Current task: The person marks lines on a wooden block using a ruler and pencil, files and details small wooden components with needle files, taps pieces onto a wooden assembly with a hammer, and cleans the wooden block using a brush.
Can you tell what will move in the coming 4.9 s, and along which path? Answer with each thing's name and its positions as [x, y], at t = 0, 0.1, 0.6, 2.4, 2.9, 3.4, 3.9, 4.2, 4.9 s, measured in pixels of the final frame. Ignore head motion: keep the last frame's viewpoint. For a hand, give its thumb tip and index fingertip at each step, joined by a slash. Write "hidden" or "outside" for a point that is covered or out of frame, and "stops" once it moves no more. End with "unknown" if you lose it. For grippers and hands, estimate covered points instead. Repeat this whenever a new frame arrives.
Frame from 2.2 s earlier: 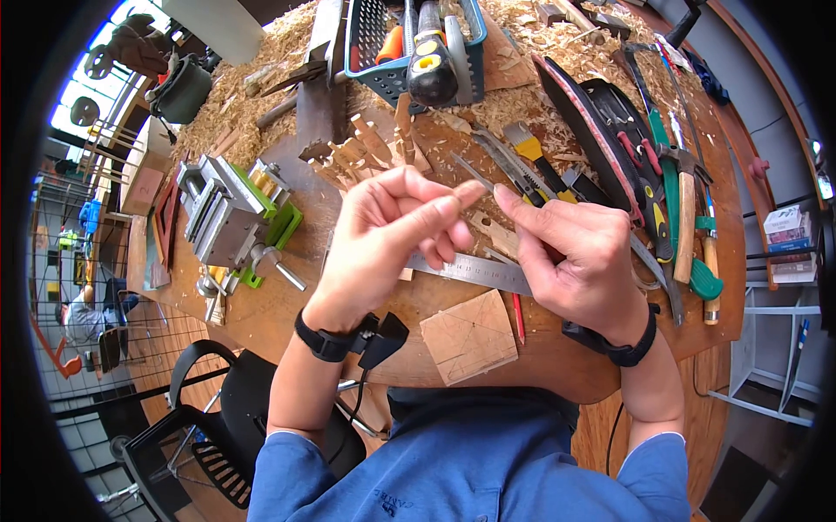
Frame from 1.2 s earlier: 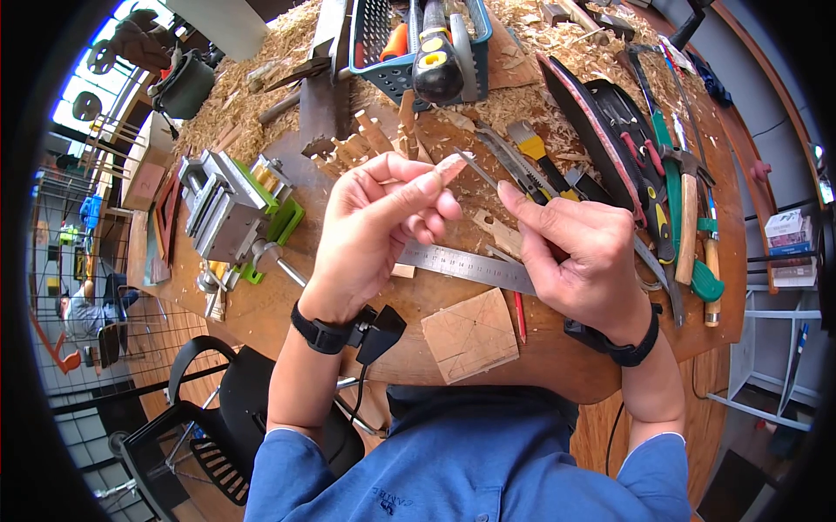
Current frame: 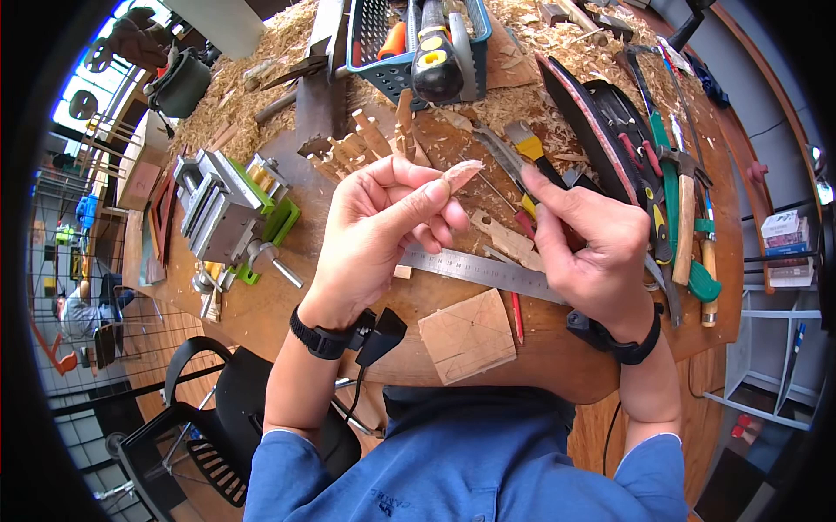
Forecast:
red-handled needle file: [521, 167] [517, 173] [503, 190] [497, 188] [498, 188] [501, 185] [505, 182] [513, 176] [498, 187]
right hand: [547, 212]/[522, 173] [547, 215]/[521, 177] [539, 227]/[511, 196] [533, 226]/[504, 190] [535, 224]/[505, 189] [535, 223]/[506, 187] [539, 221]/[511, 183] [545, 216]/[519, 178] [535, 227]/[505, 187]

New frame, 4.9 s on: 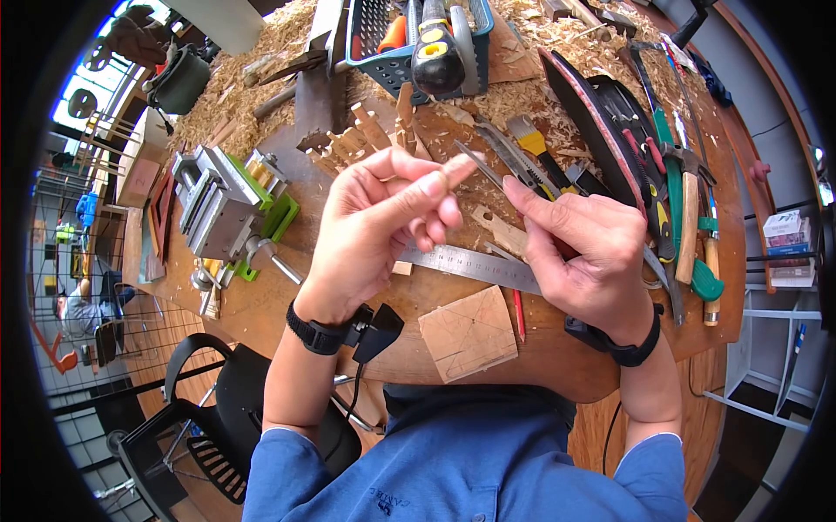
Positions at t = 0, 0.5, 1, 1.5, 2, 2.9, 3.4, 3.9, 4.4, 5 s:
red-handled needle file: [500, 183] [499, 183] [518, 168] [509, 181] [500, 184] [507, 177] [522, 171] [511, 180] [502, 190] [495, 191]
left hand: [433, 178]/[440, 173] [433, 174]/[438, 172] [439, 178]/[447, 173] [443, 179]/[448, 173] [440, 176]/[449, 175] [444, 180]/[449, 178] [431, 172]/[438, 166] [445, 176]/[446, 170] [448, 179]/[446, 169] [453, 187]/[445, 168]
right hand: [538, 223]/[507, 182] [536, 222]/[505, 182] [547, 208]/[521, 169] [546, 219]/[516, 182] [538, 223]/[508, 185] [542, 217]/[515, 180] [552, 212]/[527, 174] [547, 219]/[520, 182] [542, 227]/[512, 193] [536, 229]/[504, 197]

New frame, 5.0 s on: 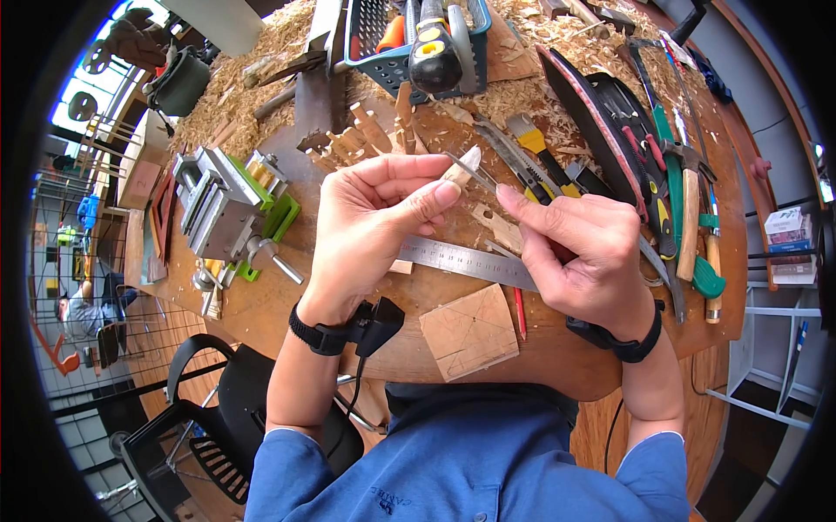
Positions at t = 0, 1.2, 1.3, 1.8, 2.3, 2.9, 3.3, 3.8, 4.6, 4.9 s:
small carved wooden piece: [461, 170] [464, 175] [448, 162] [453, 171] [458, 185] [452, 176] [468, 190] [450, 173] stops
red-handled needle file: [494, 189] [485, 192] [485, 191] [484, 189] [486, 191] [484, 189] [486, 190] [486, 189] [486, 188] [507, 173]
left hand: [451, 185]/[444, 166] [443, 181]/[453, 186] [435, 175]/[445, 179] [432, 174]/[439, 182] [432, 179]/[437, 189] [436, 181]/[442, 189] [446, 186]/[451, 197] [437, 182]/[444, 191] [435, 179]/[440, 188] [435, 176]/[441, 184]

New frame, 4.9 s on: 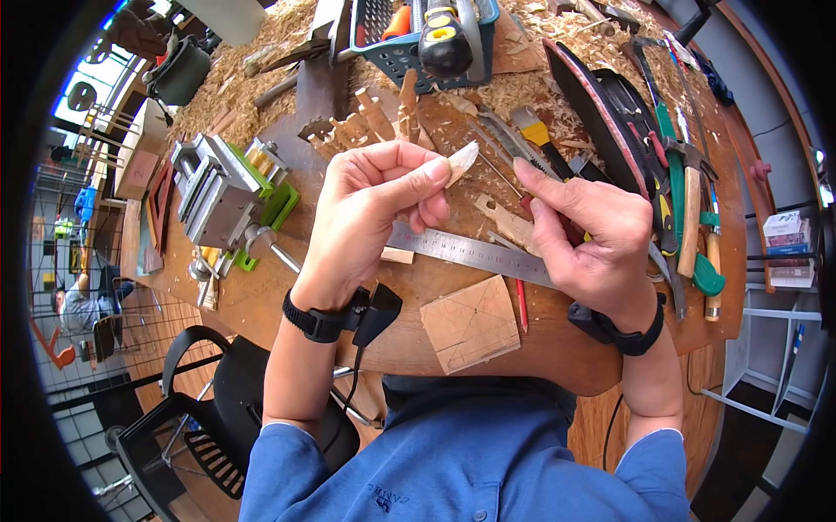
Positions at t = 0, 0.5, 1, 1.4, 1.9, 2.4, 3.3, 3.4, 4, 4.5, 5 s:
small carved wooden piece: [460, 163] [479, 180] [476, 181] [456, 159] [462, 174] [489, 212] [414, 205] [408, 207] [425, 204] [452, 198] [458, 204]
red-handled needle file: [513, 162] [497, 176] [489, 183] [523, 160] [541, 225] [552, 243] [572, 277] stops
left hand: [440, 163]/[446, 171] [454, 173]/[457, 184] [455, 175]/[457, 184] [434, 161]/[441, 171] [448, 173]/[450, 182] [462, 214]/[440, 225] [397, 215]/[380, 236] [388, 217]/[373, 234] [407, 213]/[387, 231] [433, 210]/[415, 216] [439, 209]/[421, 212]
right hand: [543, 207]/[516, 168] [538, 213]/[506, 181] [534, 218]/[499, 188] [554, 197]/[533, 162] [576, 247]/[559, 229] [548, 258]/[536, 181] [601, 269]/[592, 234] [604, 291]/[596, 267] [597, 287]/[593, 268] [584, 227]/[582, 212] [633, 191]/[629, 170]

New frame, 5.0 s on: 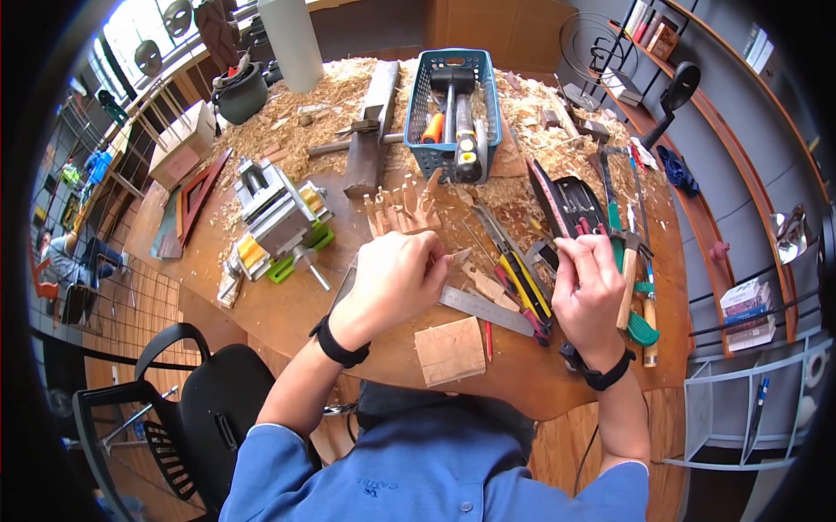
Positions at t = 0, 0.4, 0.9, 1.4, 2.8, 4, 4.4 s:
small carved wooden piece: [457, 258] [459, 259] [464, 251] [457, 241] hidden hidden hidden
yellow and black brush: [521, 235] [523, 236] [526, 239] [526, 238] [562, 289] [505, 258] [512, 224]
square wooden block with pencil lines: [451, 351] [451, 351] [451, 351] [451, 351] [451, 351] [444, 325] [440, 279]
left hand: [445, 259]/[433, 261] [445, 260]/[433, 261] [449, 247]/[436, 250] [442, 243]/[437, 246] [424, 294]/[441, 288] [414, 347]/[429, 291] [418, 309]/[425, 249]
right hand: [565, 255]/[561, 242] [554, 271]/[551, 257] [582, 241]/[583, 230] [586, 243]/[586, 231] [566, 291]/[567, 284] [519, 256]/[521, 249] [527, 222]/[530, 219]

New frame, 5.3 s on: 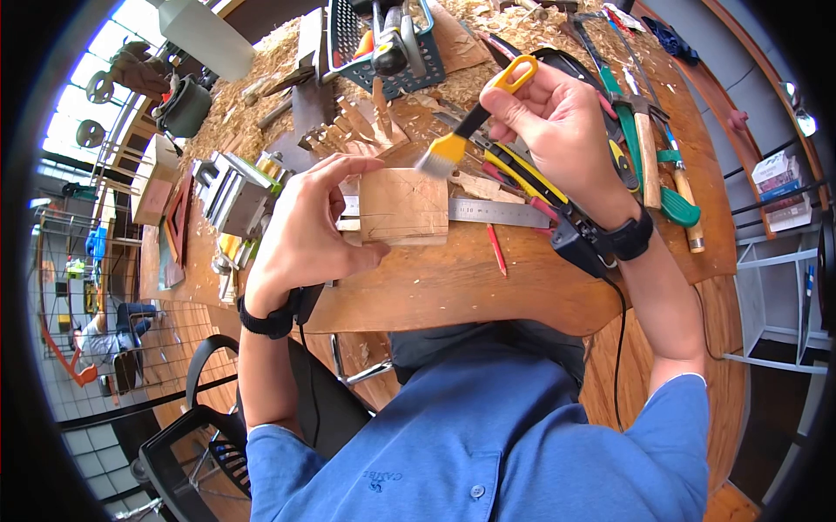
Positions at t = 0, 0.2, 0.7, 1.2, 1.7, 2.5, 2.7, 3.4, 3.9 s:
yellow and black brush: [473, 121] [472, 123] [515, 129] [537, 152] [535, 162] [693, 122] [693, 119] [717, 138] [722, 140]
square wooden block with pencil lines: [404, 206] [404, 207] [392, 223] [441, 275] stops
steel square ruler: [456, 209] [456, 209] [456, 209] [456, 209] [445, 205] [668, 148] [702, 107] hidden hidden
left hand: [376, 249]/[375, 175] [380, 250]/[379, 174] [363, 273]/[363, 193] [414, 299]/[411, 233] [414, 222]/[426, 196] [565, 111]/[612, 84] [664, 58]/[664, 49] [594, 101]/[593, 99] [556, 174]/[541, 170]
right hand: [482, 98]/[482, 95] [479, 101]/[478, 93] [533, 109]/[538, 105] [557, 140]/[562, 132] [556, 152]/[561, 146] [717, 135]/[708, 140] [723, 146]/[710, 149] [740, 157]/[729, 161] [748, 157]/[726, 174]

